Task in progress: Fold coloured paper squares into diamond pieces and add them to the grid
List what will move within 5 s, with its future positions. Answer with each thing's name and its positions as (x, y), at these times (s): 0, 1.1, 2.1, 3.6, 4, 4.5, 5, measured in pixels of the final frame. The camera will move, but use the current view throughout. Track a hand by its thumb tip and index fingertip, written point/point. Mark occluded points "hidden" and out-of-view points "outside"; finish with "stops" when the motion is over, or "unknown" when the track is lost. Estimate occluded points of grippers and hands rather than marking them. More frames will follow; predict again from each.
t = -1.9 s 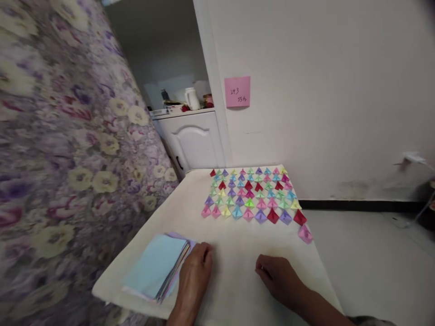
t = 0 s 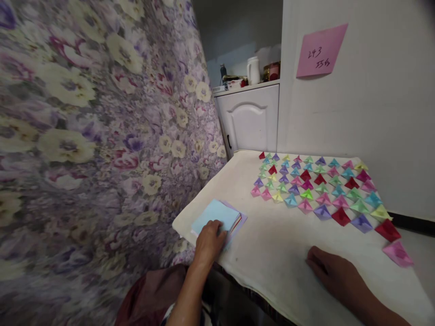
light blue paper square: (215, 217) (295, 244) (307, 253) (328, 248) (331, 247) (314, 243) (317, 240)
left hand: (223, 232)/(223, 227) (307, 277)/(303, 282) (277, 243)/(278, 244) (324, 238)/(317, 223) (339, 247)/(334, 231) (312, 235)/(301, 224) (313, 236)/(305, 235)
right hand: (311, 261)/(314, 267) (321, 238)/(313, 242) (319, 250)/(316, 246) (325, 243)/(312, 231) (323, 246)/(308, 232) (329, 230)/(316, 241) (319, 244)/(321, 247)

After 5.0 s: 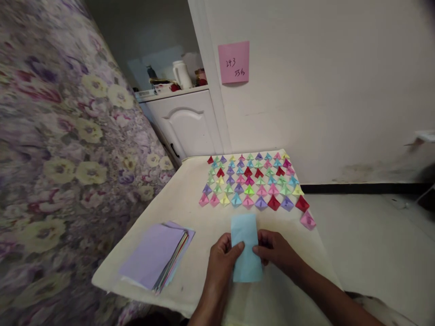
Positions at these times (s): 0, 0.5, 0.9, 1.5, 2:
light blue paper square: (246, 248) (252, 260) (254, 258) (275, 267) (293, 243)
left hand: (246, 243)/(242, 243) (247, 240)/(246, 248) (254, 242)/(254, 245) unknown
right hand: (251, 249)/(255, 250) (253, 246)/(252, 246) (257, 241)/(255, 242) (289, 283)/(284, 276) (314, 266)/(295, 250)

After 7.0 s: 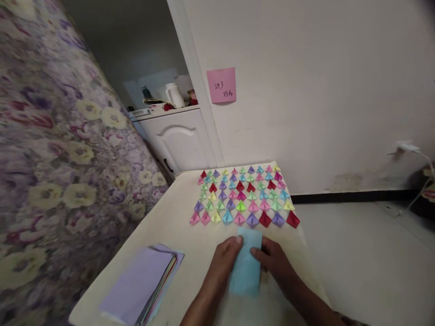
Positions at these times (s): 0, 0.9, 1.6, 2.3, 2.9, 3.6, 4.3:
light blue paper square: (246, 262) (255, 265) (249, 252) (246, 241) (236, 242) (237, 242) (243, 244)
right hand: (250, 249)/(250, 252) (258, 240)/(261, 245) (262, 246)/(261, 244) (258, 238)/(256, 237) (263, 232)/(261, 231) (260, 249)/(256, 247) (261, 242)/(263, 233)

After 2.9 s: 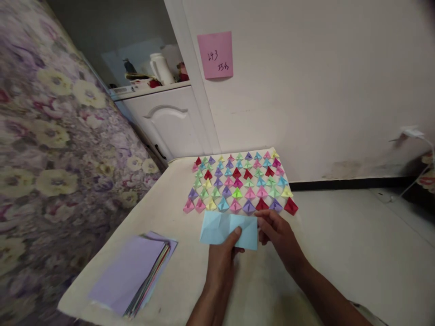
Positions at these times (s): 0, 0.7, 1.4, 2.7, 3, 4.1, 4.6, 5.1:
light blue paper square: (230, 230) (230, 231) (237, 232) (249, 227) (253, 226) (253, 248) (253, 243) (252, 241)
left hand: (239, 229)/(236, 226) (244, 231)/(246, 238) (252, 235)/(255, 244) (257, 239)/(258, 253) (254, 237)/(254, 249) (243, 229)/(240, 220) (248, 233)/(253, 239) (249, 234)/(252, 238)
right hand: (259, 220)/(257, 218) (255, 237)/(251, 236) (256, 230)/(259, 220) (256, 235)/(259, 238) (257, 231)/(257, 233) (252, 245)/(254, 247) (256, 244)/(268, 247) (255, 241)/(258, 239)

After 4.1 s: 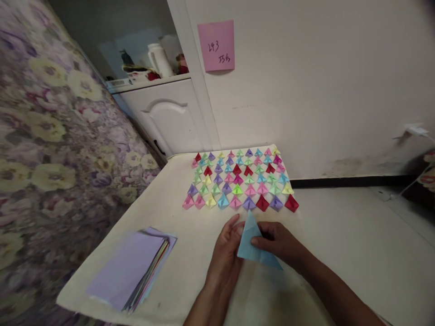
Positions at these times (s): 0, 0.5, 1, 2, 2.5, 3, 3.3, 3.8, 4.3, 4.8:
light blue paper square: (254, 244) (253, 240) (252, 238) (259, 241) (250, 234) (244, 231) (244, 230) (249, 238) (247, 240) (243, 247)
left hand: (243, 226)/(241, 216) (248, 230)/(254, 235) (250, 231)/(252, 234) (259, 240)/(258, 243) (249, 232)/(251, 237) (245, 230)/(247, 233) (250, 232)/(251, 233) (262, 240)/(268, 240) (263, 243)/(268, 255) (262, 242)/(264, 228)
right hand: (252, 242)/(254, 244) (256, 241)/(268, 244) (256, 237)/(259, 236) (259, 234)/(265, 239) (264, 218)/(261, 219) (259, 229)/(258, 222) (263, 230)/(258, 225) (262, 234)/(258, 230) (263, 234)/(257, 225) (263, 235)/(255, 231)

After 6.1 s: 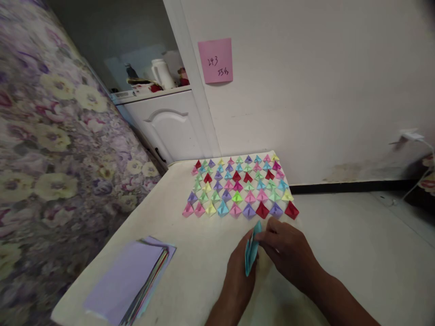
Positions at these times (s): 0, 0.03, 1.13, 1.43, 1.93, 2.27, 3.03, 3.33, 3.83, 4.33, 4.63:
light blue paper square: (252, 248) (251, 248) (251, 238) (252, 239) (254, 243) (255, 245) (252, 246) (249, 243) stops
left hand: (260, 249)/(260, 230) (260, 249)/(259, 230) (256, 256)/(247, 221) (255, 250)/(249, 226) (256, 249)/(253, 237) (260, 250)/(259, 249) (259, 248)/(262, 251) (254, 246)/(257, 245) stops
right hand: (264, 239)/(257, 243) (264, 240)/(256, 243) (270, 256)/(268, 259) (263, 250)/(268, 256) (260, 244)/(257, 235) (259, 244)/(259, 245) (259, 244)/(261, 247) (262, 241)/(260, 233) (262, 240)/(261, 238) (261, 242)/(260, 240) (261, 242)/(258, 233)

